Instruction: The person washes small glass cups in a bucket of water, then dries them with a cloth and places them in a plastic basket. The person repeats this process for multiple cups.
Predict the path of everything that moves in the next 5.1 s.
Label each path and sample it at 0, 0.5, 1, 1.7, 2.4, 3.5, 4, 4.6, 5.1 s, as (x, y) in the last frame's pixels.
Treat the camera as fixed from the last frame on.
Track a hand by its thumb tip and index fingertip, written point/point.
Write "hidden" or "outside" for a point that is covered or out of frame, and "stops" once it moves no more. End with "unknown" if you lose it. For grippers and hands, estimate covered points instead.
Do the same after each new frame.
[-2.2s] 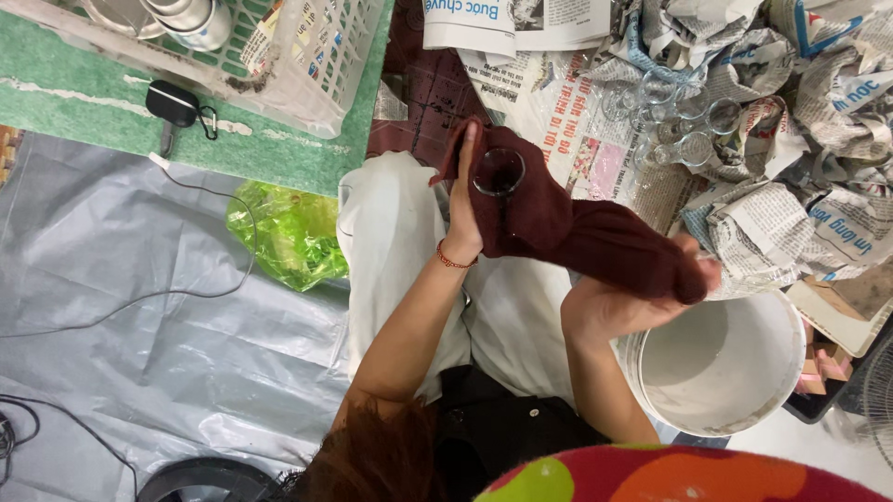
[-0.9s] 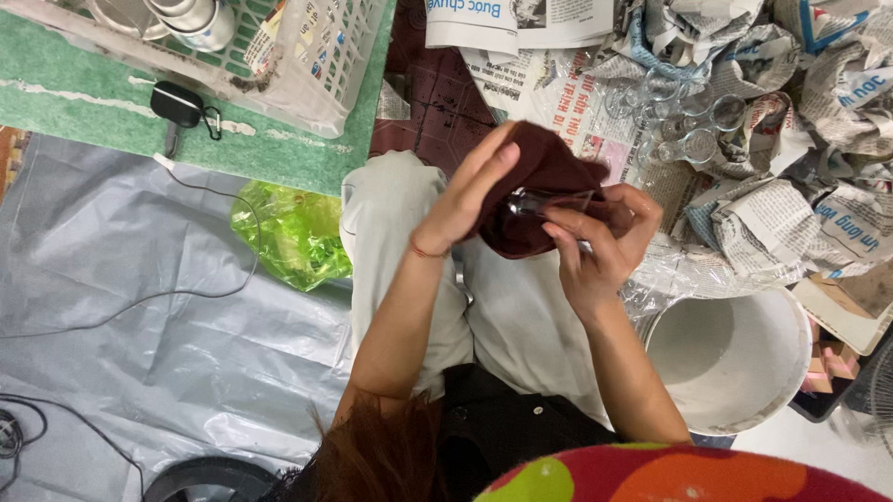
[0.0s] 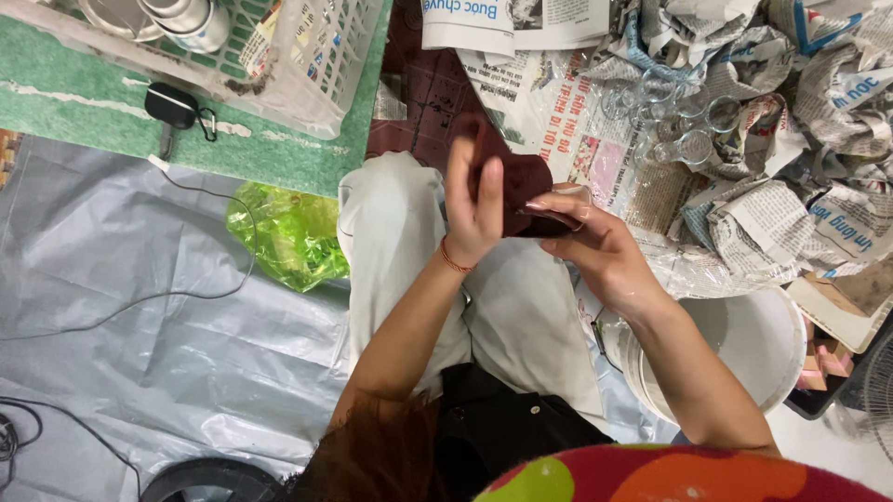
maroon cloth: (519, 188) (530, 189) (530, 190) (559, 184) (539, 182) (518, 204) (521, 204) (514, 176) (491, 171)
small clear shot glass: (553, 215) (550, 215) (564, 213) (584, 220) (565, 216) (543, 200) (526, 213) (549, 195) (542, 208)
left hand: (495, 166)/(497, 160) (509, 143)/(517, 147) (513, 185)/(511, 170) (545, 164)/(543, 163) (509, 164)/(509, 166) (493, 146)/(497, 146) (526, 159)/(533, 165) (498, 157)/(499, 149) (478, 199)/(471, 178)
right hand: (547, 250)/(534, 209) (560, 236)/(552, 218) (556, 226)/(550, 214) (573, 238)/(570, 221) (558, 236)/(554, 218) (542, 228)/(549, 203) (553, 236)/(536, 224) (567, 231)/(554, 204) (549, 238)/(551, 216)

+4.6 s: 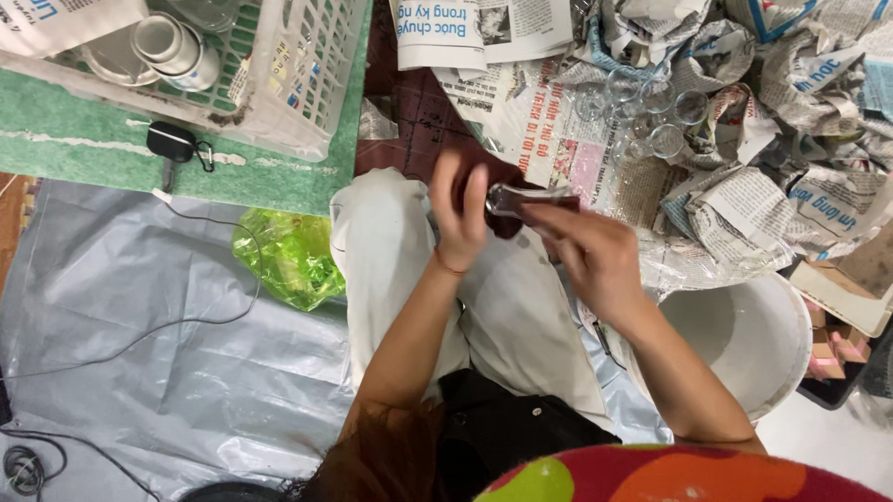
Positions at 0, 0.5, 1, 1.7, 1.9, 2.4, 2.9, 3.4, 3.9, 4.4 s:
maroon cloth: (495, 188) (473, 186) (519, 186) (555, 209) (559, 175) (546, 196) (548, 191) (604, 239) (603, 197) (521, 118)
small clear shot glass: (527, 204) (523, 217) (543, 218) (698, 217) (652, 186) (631, 145) (633, 130) stops
left hand: (478, 172)/(480, 165) (463, 214)/(455, 194) (496, 156)/(505, 166) (570, 179)/(555, 154) (546, 178)/(529, 136) (536, 174)/(522, 150) (540, 173)/(540, 146) (597, 211)/(612, 198) (567, 201)/(569, 182) (510, 157)/(508, 131)
right hand: (552, 237)/(534, 211) (536, 245)/(536, 224) (604, 216)/(628, 185) (661, 210)/(696, 201) (619, 197)/(656, 175) (605, 161)/(644, 137) (600, 153)/(657, 126) (571, 265)/(624, 228) (610, 249)/(614, 234) (524, 183)/(544, 132)

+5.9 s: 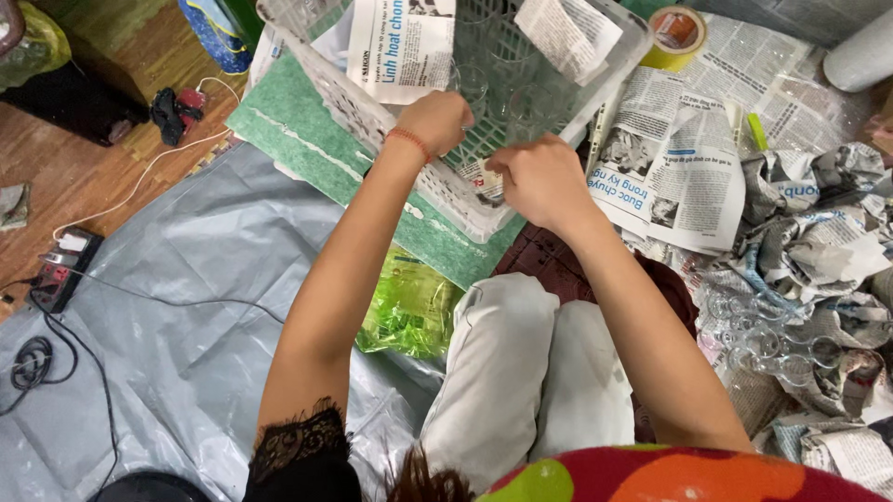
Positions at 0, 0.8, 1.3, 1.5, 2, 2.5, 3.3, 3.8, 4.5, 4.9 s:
large clear glass tumbler: (470, 86) (470, 86) (470, 86) (470, 86) (470, 86) (466, 93) (470, 107) (492, 70) (530, 33) (532, 36)
stack of white ceramic cups: (636, 133) (636, 133) (636, 133) (636, 133) (636, 133) (636, 133) (636, 133) (636, 133) (421, 135) (419, 136)
left hand: (454, 133)/(462, 125) (444, 137)/(447, 134) (459, 111)/(462, 106) (466, 93)/(469, 91) (445, 99)/(448, 93) (456, 95)/(458, 93) (460, 92)/(451, 88) (464, 81)/(439, 42) (428, 152)/(413, 125) (421, 159)/(414, 128)
right hand: (510, 175)/(494, 174) (527, 149)/(508, 132) (534, 120)/(516, 101) (539, 113)/(529, 76) (543, 85)/(528, 83) (534, 90)/(520, 87) (504, 106)/(497, 82) (473, 112)/(497, 102) (472, 99)/(503, 98) (471, 101)/(501, 99)

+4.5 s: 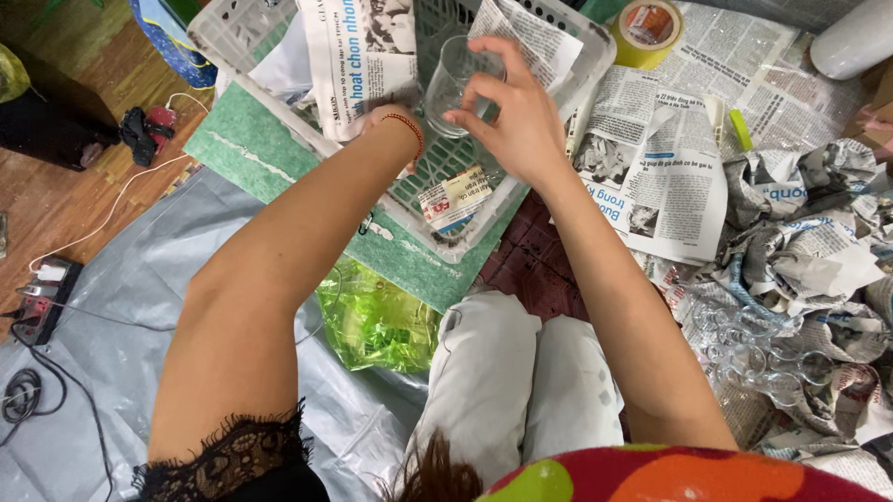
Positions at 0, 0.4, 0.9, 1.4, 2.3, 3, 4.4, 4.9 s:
large clear glass tumbler: (460, 86) (462, 91) (489, 107) (790, 267) outside outside outside outside
stack of white ceramic cups: (405, 151) (404, 151) (412, 153) (584, 171) hidden (712, 402) stops
left hand: (414, 167)/(398, 140) (408, 173)/(400, 141) (413, 176)/(431, 131) (537, 204)/(560, 129) (679, 413)/(691, 413) (714, 472)/(759, 432) outside outside
right hand: (448, 119)/(481, 116) (448, 121)/(479, 117) (466, 98)/(491, 103) (665, 232)/(702, 248) (731, 495)/outside outside outside outside

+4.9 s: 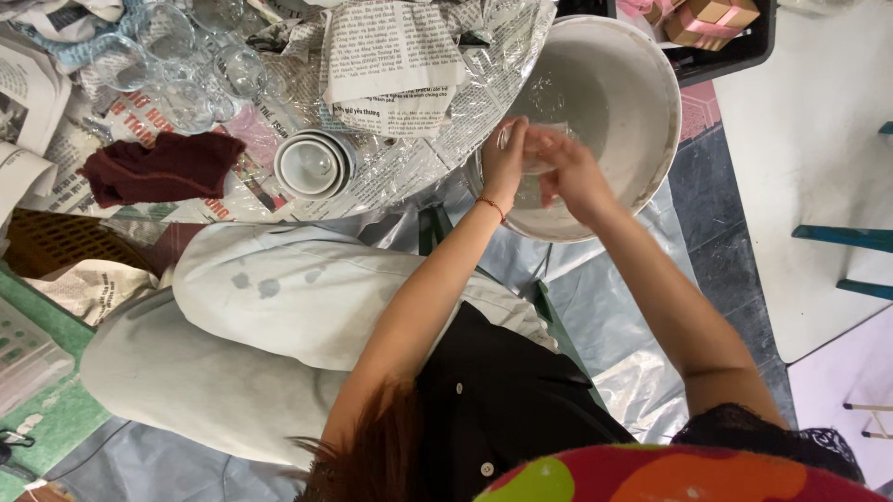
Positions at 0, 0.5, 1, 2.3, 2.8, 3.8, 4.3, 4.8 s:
large clear glass tumbler: (537, 148) (529, 151) (535, 152) (547, 148) (535, 147) (535, 127) (539, 141) (547, 129)
left hand: (523, 122)/(525, 124) (516, 124)/(511, 128) (522, 123)/(509, 121) (559, 132)/(551, 123) (519, 128)/(515, 144) (526, 107)/(505, 106) (517, 121)/(526, 125) (536, 106)/(521, 111)
right hand: (550, 143)/(531, 143) (602, 111)/(592, 115) (577, 121)/(547, 141) (576, 125)/(545, 133) (557, 125)/(545, 154) (531, 104)/(524, 123) (545, 122)/(550, 129) (537, 100)/(525, 117)

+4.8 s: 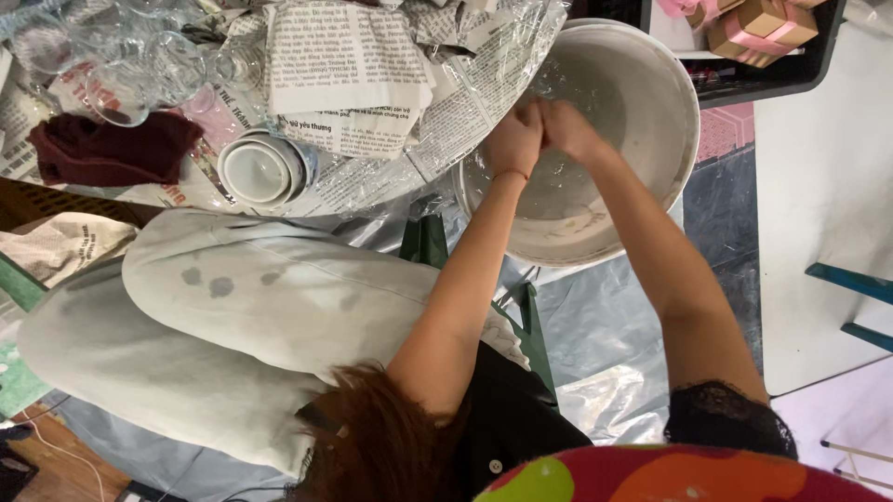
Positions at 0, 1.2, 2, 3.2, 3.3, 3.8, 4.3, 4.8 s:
large clear glass tumbler: (541, 132) (521, 142) hidden (542, 133) (545, 139) (539, 145) (544, 141) (521, 156)
left hand: (532, 105)/(517, 109) (494, 113)/(507, 114) (498, 105)/(494, 105) (525, 107)/(516, 108) (533, 106)/(515, 104) (511, 115)/(508, 109) (517, 105)/(512, 108) (532, 120)/(538, 126)
right hand: (533, 101)/(518, 118) (530, 123)/(509, 132) (525, 110)/(520, 115) (552, 103)/(538, 129) (554, 110)/(530, 123) (542, 120)/(535, 120) (572, 124)/(564, 132) (506, 198)/(507, 187)

